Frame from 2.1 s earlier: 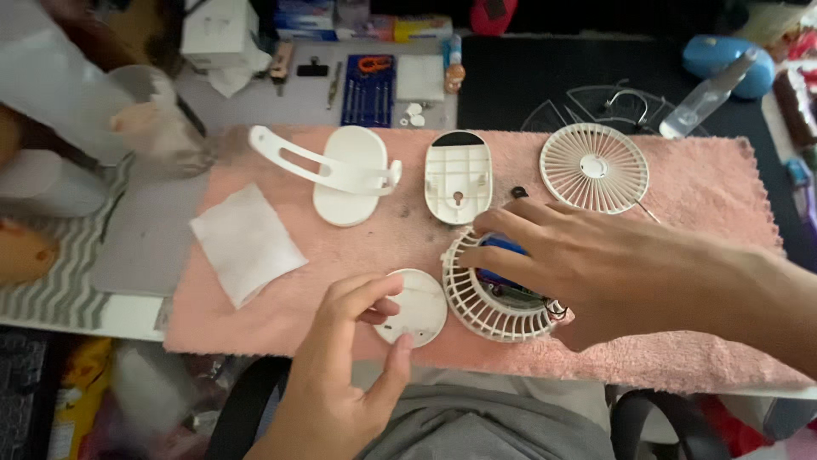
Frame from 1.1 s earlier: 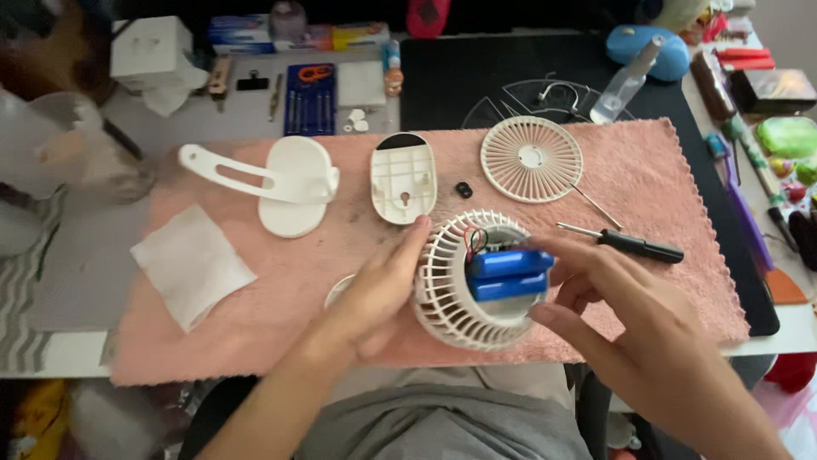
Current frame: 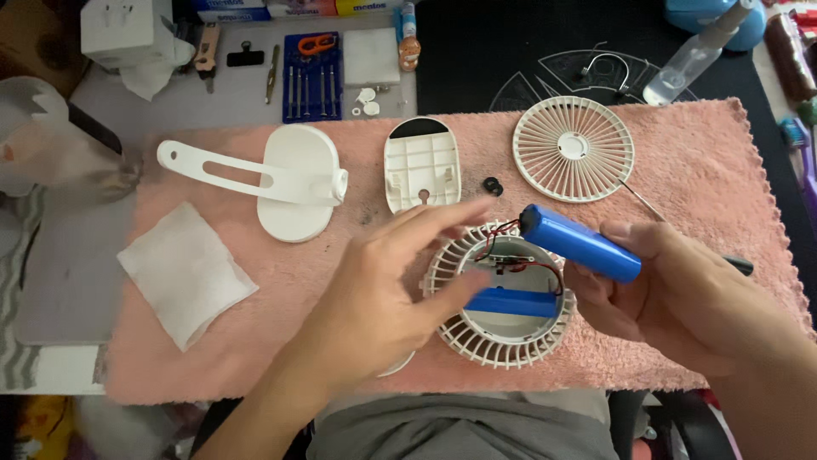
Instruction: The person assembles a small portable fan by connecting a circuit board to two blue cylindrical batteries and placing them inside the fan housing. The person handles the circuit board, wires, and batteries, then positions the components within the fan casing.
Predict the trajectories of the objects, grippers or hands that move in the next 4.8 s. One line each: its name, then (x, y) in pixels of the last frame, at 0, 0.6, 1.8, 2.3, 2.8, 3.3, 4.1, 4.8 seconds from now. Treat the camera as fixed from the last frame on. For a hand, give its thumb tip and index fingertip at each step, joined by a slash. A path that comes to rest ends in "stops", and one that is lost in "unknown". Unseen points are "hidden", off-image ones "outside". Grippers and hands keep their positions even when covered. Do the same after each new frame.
blue battery pack: (581, 244) (562, 225) (565, 242) (570, 246) (535, 267) (524, 269) (526, 268) (541, 264)
left hand: (488, 276)/(493, 198) (514, 235)/(518, 187) (478, 252)/(492, 207) (477, 257)/(488, 223) (470, 246)/(483, 217) (480, 264)/(495, 236) (479, 278)/(499, 266) (502, 275)/(497, 279)
right hand: (607, 225)/(599, 291) (616, 195)/(568, 295) (564, 254)/(572, 236) (592, 241)/(571, 222) (554, 296)/(555, 248) (551, 292)/(544, 255) (612, 256)/(601, 243) (569, 304)/(564, 265)

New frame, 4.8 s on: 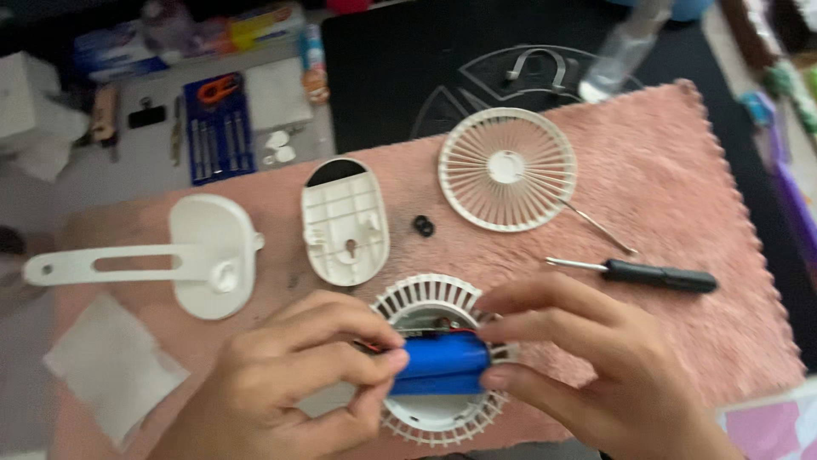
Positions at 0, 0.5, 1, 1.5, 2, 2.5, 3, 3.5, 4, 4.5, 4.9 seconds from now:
blue battery pack: (440, 355) (430, 351) (429, 355) (426, 351) (424, 350) (425, 352) (425, 354) (420, 347) (414, 353) (405, 356) (411, 363)
left hand: (399, 373)/(391, 381) (383, 381)/(391, 360) (383, 373)/(383, 347) (379, 365)/(386, 341) (372, 360)/(385, 337) (379, 368)/(385, 344) (382, 368)/(385, 348) (385, 373)/(387, 339) (386, 372)/(384, 348) (387, 382)/(382, 351) (390, 398)/(380, 362)
right hand: (487, 385)/(479, 338) (483, 374)/(475, 342) (486, 376)/(472, 335) (483, 367)/(473, 329) (491, 376)/(478, 331) (481, 365)/(473, 330) (478, 361)/(486, 307) (455, 353)/(447, 314) (460, 364)/(450, 348) (433, 358)/(456, 353) (444, 329)/(449, 321)

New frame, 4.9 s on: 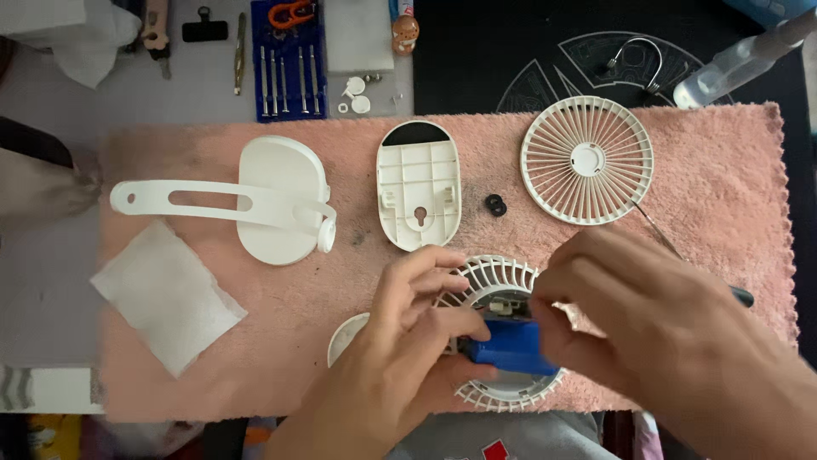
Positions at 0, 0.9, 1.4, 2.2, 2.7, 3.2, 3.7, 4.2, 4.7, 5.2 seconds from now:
blue battery pack: (511, 345) (487, 275) (509, 265) (472, 254) (482, 243) (492, 257) (479, 252) (466, 265) (464, 275) (467, 272)
blue battery pack: (513, 360) (513, 360) (511, 353) (513, 336) (499, 338) (505, 332) (511, 333) stops
green circuit board with wires: (508, 309) (527, 285) (520, 297) (499, 286) (502, 275) (520, 286) (526, 271) (520, 274) (521, 280) (526, 279)
left hand: (485, 372)/(481, 340) (468, 227)/(449, 192) (474, 265)/(449, 206) (432, 257)/(415, 203) (439, 236)/(433, 196) (443, 251)/(436, 208) (431, 241)/(428, 201) (414, 239)/(417, 205) (411, 242)/(418, 207) (415, 236)/(427, 204)
right hand: (534, 316)/(544, 311) (545, 368)/(556, 330) (493, 377)/(503, 334) (520, 370)/(518, 318) (494, 375)/(489, 328) (516, 373)/(505, 331) (601, 351)/(602, 317) (576, 306)/(557, 303) (557, 295)/(524, 248) (559, 276)/(533, 262)

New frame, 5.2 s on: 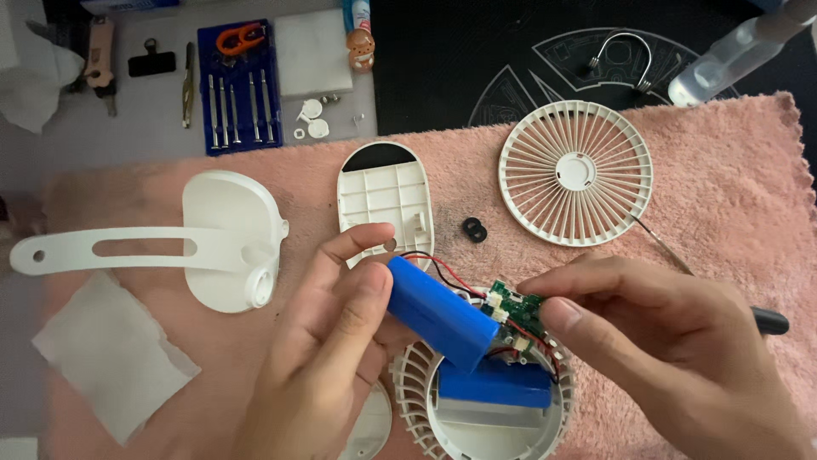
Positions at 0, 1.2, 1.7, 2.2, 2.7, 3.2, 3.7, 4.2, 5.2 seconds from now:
blue battery pack: (440, 313) (373, 360) (400, 371) (406, 372) (399, 375) (398, 379) (395, 372) (395, 371) (372, 386)
left hand: (373, 275)/(391, 234) (432, 345)/(424, 289) (495, 366)/(467, 275) (495, 362)/(493, 299) (494, 360)/(491, 313) (489, 366)/(489, 316) (489, 358)/(483, 299) (483, 355)/(483, 299) (472, 406)/(481, 320)
right hand: (552, 312)/(521, 293) (552, 325)/(532, 293) (548, 319)/(537, 282) (543, 320)/(537, 274) (525, 373)/(531, 278) (524, 369)/(531, 280) (522, 363)/(530, 276) (516, 374)/(531, 266) (513, 362)/(531, 311)

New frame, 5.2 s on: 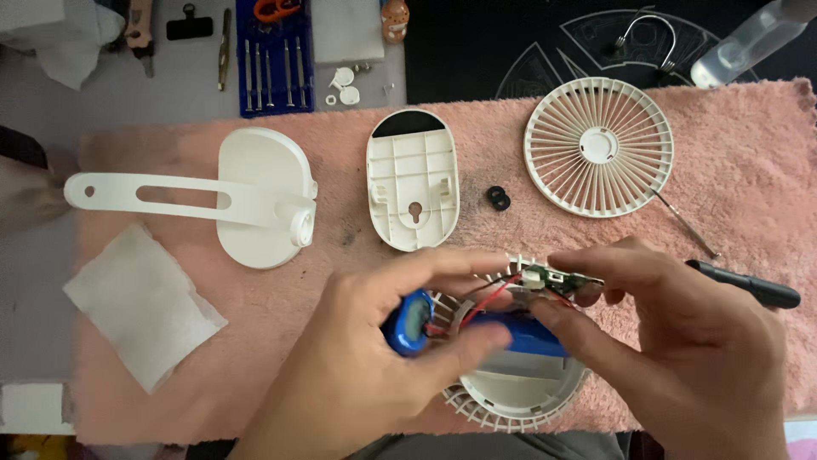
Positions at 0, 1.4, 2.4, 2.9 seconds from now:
green circuit board with wires: (551, 277) (519, 270) (513, 270) (515, 283)
left hand: (506, 340)/(514, 265) (499, 332)/(470, 248) (508, 340)/(474, 252) (499, 343)/(469, 257)
right hand: (538, 315)/(558, 265) (544, 351)/(536, 267) (565, 369)/(560, 297) (579, 326)/(566, 331)

